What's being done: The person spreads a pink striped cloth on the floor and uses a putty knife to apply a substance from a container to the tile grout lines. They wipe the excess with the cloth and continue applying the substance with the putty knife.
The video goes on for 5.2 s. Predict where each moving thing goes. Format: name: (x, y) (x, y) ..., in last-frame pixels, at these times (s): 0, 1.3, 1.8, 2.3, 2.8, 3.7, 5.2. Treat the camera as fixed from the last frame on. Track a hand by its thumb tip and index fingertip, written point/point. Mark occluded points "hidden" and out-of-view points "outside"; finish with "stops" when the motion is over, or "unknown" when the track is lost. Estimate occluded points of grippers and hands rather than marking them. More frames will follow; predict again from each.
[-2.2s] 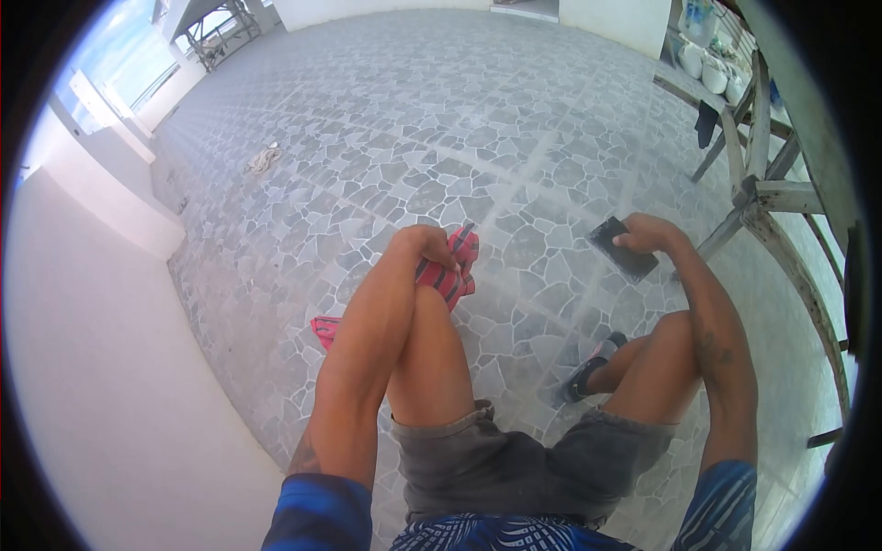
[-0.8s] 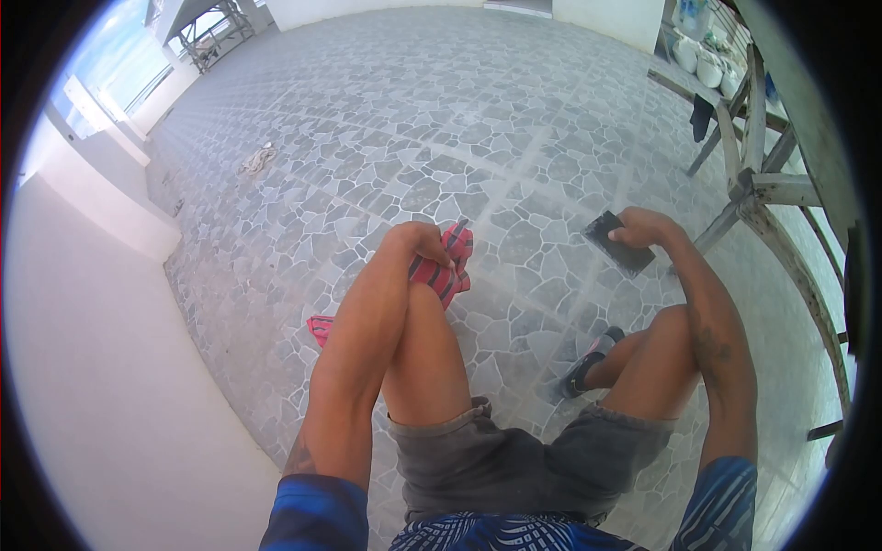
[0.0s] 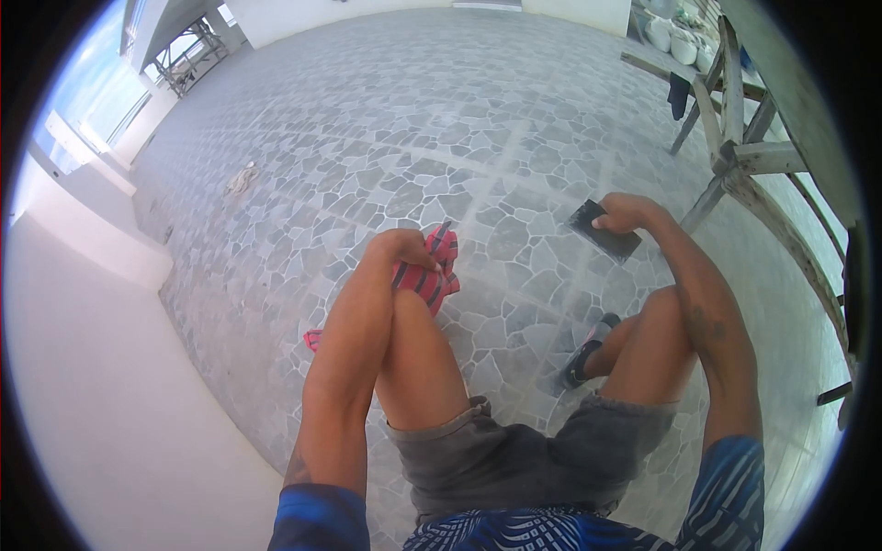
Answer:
pink striped cloth: (427, 277) (427, 278) (428, 278) (427, 278) (401, 266) (541, 293) (448, 263)
rectangular metal putty knife: (604, 231) (602, 232) (602, 231) (602, 232) (613, 235) (693, 288) (679, 290)
left hand: (436, 273)/(419, 261) (438, 271)/(415, 260) (438, 271)/(415, 260) (437, 272)/(414, 261) (421, 233)/(405, 229) (546, 292)/(534, 250) (427, 283)/(425, 275)
right hand: (597, 224)/(606, 222) (596, 224)/(605, 222) (596, 224)/(605, 222) (596, 224)/(605, 222) (610, 227)/(618, 224) (694, 277)/(696, 280) (678, 279)/(682, 284)

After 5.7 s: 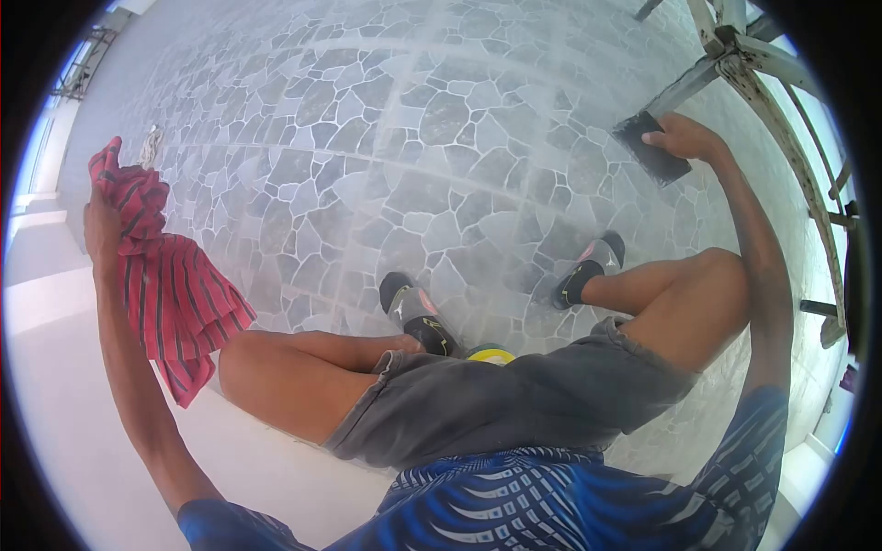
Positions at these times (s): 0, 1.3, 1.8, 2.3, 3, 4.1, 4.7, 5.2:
pink striped cloth: (163, 269) (487, 111) (487, 153) (502, 98) (502, 77) (484, 140) (503, 102) (501, 141)
rectangular metal putty knife: (650, 149) (646, 175) (604, 213) (597, 209) (605, 204) (599, 221) (598, 219) (598, 229)
left hand: (104, 198)/(101, 184) (552, 112)/(550, 97) (538, 204)/(537, 184) (550, 120)/(543, 107) (554, 90)/(547, 75) (519, 198)/(518, 178) (549, 128)/(546, 109) (537, 182)/(535, 164)
right hand: (648, 135)/(654, 132) (660, 178)/(658, 177) (621, 220)/(617, 220) (613, 219)/(609, 216) (618, 211)/(613, 208) (613, 230)/(610, 227) (612, 230)/(610, 227) (608, 238)/(605, 236)

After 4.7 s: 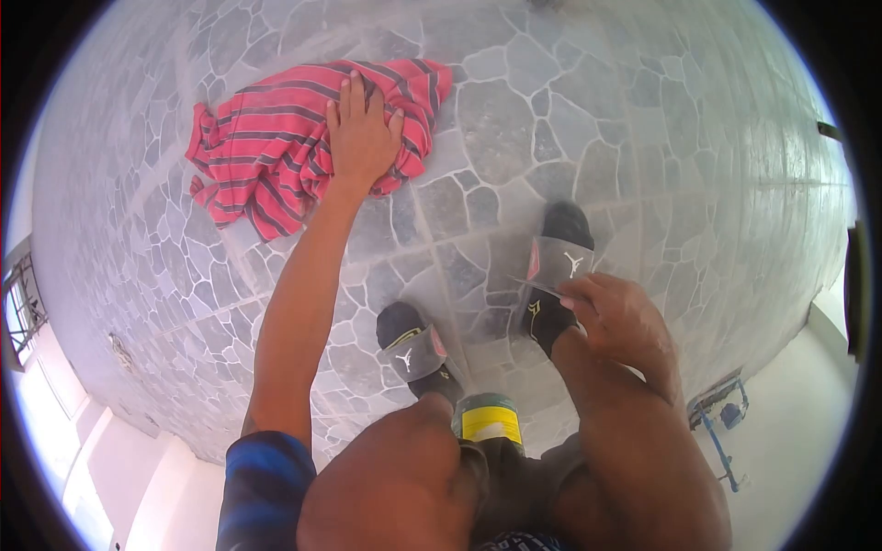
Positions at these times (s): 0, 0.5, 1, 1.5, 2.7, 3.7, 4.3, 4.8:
pink striped cloth: (306, 141) (341, 210) (296, 140) (321, 205) (246, 243) hidden hidden hidden
rectangular metal putty knife: (542, 288) (548, 300) (541, 291) (528, 298) (433, 217) (424, 219) stops
left hand: (399, 115)/(377, 88) (431, 223)/(412, 193) (385, 104)/(366, 83) (409, 207)/(391, 189) (300, 258)/(288, 236) unknown
right hand: (571, 303)/(566, 292) (567, 314)/(564, 305) (569, 305)/(565, 297) (558, 310)/(554, 300) (425, 198)/(440, 185) stops

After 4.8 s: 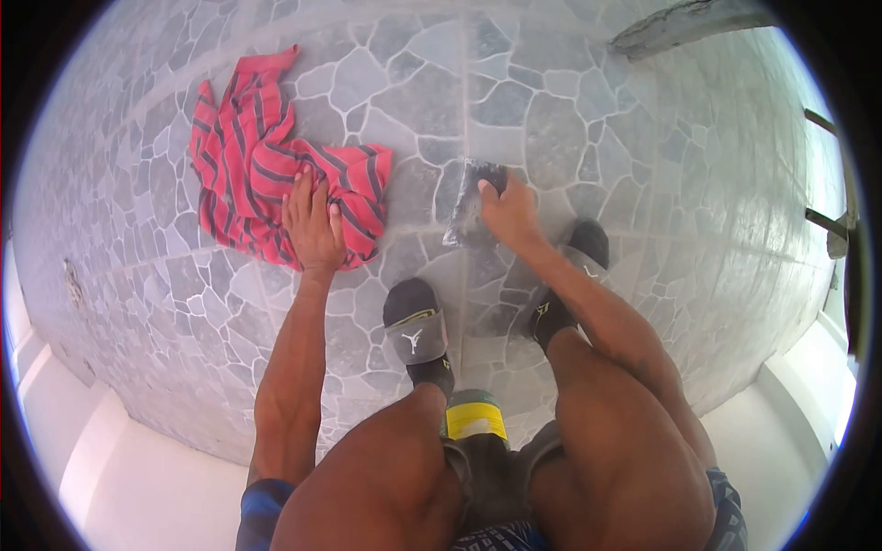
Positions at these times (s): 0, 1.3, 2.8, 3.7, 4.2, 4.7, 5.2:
rectangular metal putty knife: (475, 202) (468, 199) (470, 196) (469, 168) (465, 165) (463, 147) (481, 154)
right hand: (483, 184)/(492, 170) (478, 182)/(490, 169) (475, 201)/(468, 183) (479, 174)/(467, 159) (476, 171)/(466, 160) (475, 154)/(465, 139) (477, 142)/(479, 127)

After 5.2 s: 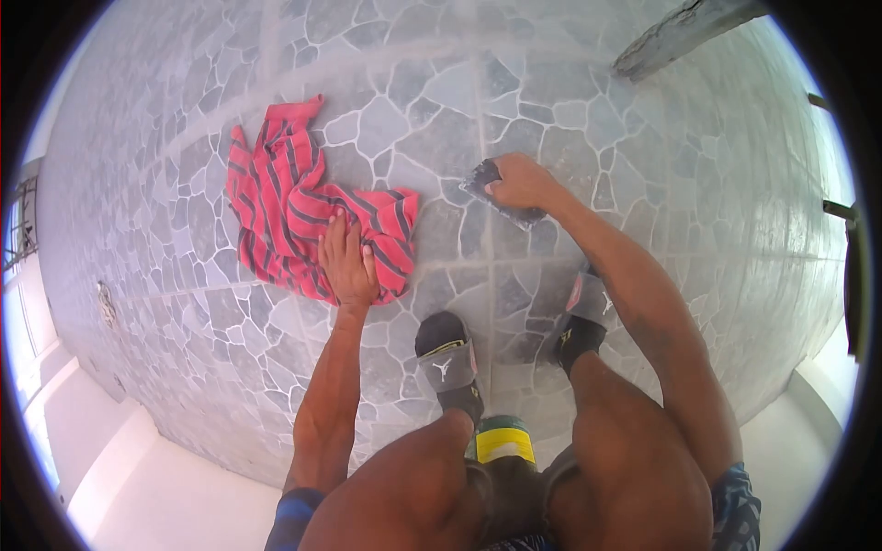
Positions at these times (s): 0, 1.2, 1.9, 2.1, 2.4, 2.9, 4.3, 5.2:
pink striped cloth: (310, 211) (368, 177) (387, 149) (391, 182) (394, 174) (423, 83) (356, 124) (349, 130)
rectangular metal putty knife: (499, 191) (588, 283) (590, 284) (591, 285) (592, 284) (592, 283) (543, 116) (529, 120)
left hand: (366, 246)/(357, 221) (475, 182)/(466, 165) (497, 190)/(481, 155) (500, 269)/(488, 231) (500, 241)/(495, 207) (527, 89)/(518, 64) (430, 154)/(425, 127) (427, 155)/(423, 129)
right hand: (494, 181)/(496, 165) (594, 266)/(589, 265) (596, 270)/(593, 270) (596, 268)/(593, 266) (596, 270)/(592, 268) (598, 264)/(596, 264) (552, 95)/(555, 90) (538, 96)/(548, 87)

